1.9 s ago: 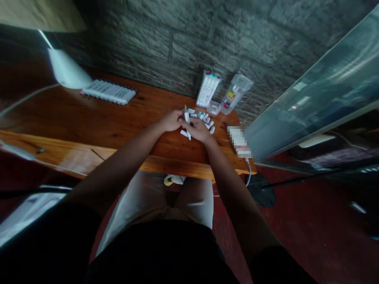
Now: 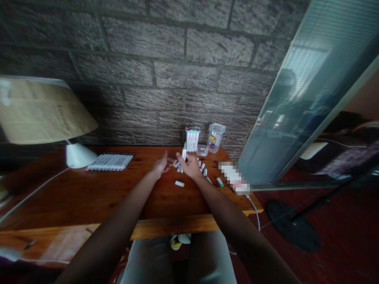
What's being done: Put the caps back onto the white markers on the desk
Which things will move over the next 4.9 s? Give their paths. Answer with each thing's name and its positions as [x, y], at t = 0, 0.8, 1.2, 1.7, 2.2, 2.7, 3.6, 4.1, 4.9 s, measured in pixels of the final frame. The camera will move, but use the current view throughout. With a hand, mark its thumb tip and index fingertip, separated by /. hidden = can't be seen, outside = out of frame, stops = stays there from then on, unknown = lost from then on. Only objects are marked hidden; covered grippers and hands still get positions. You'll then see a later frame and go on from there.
white marker: [184, 155] [180, 163] [178, 170] [175, 166] [179, 163] [180, 163] [181, 162] [182, 161] [182, 165]
left hand: [168, 150]/[173, 162] [178, 155]/[177, 168] [175, 153]/[175, 168] [175, 154]/[175, 165] [175, 154]/[175, 167] [179, 155]/[181, 168] [179, 158]/[179, 171] [181, 159]/[179, 169] [182, 161]/[179, 170]
right hand: [177, 153]/[183, 164] [172, 160]/[178, 169] [172, 160]/[175, 173] [173, 157]/[177, 170] [174, 158]/[176, 163] [178, 155]/[181, 160] [178, 154]/[182, 162] [178, 153]/[177, 159] [180, 152]/[178, 162]

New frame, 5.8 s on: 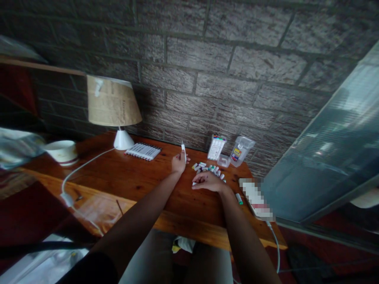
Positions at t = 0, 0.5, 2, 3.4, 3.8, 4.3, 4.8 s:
white marker: [184, 152] [189, 151] [200, 158] [199, 163] stops
white marker cap: [195, 184] [195, 169] hidden hidden hidden hidden hidden
left hand: [184, 147]/[187, 155] [189, 149]/[192, 154] [196, 156]/[196, 164] [192, 163]/[192, 163] stops
right hand: [191, 188]/[192, 183] [191, 172]/[191, 170] [198, 163]/[198, 169] [199, 161]/[198, 170] [198, 163]/[197, 170] [200, 163]/[198, 166] [200, 161]/[198, 166]

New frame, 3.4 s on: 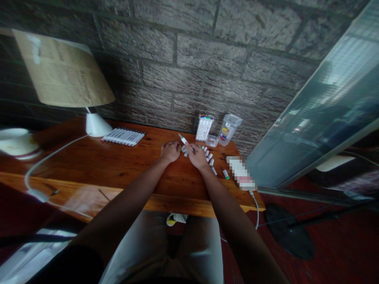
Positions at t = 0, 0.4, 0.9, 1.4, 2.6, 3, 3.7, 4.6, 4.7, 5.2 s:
left hand: [179, 145]/[180, 146] [181, 145]/[180, 145] [181, 145]/[180, 146] [181, 144]/[180, 145] [180, 140]/[180, 143] [188, 138]/[185, 149] [188, 138]/[185, 152] [187, 137]/[185, 153] [187, 138]/[185, 154] [189, 139]/[185, 154]

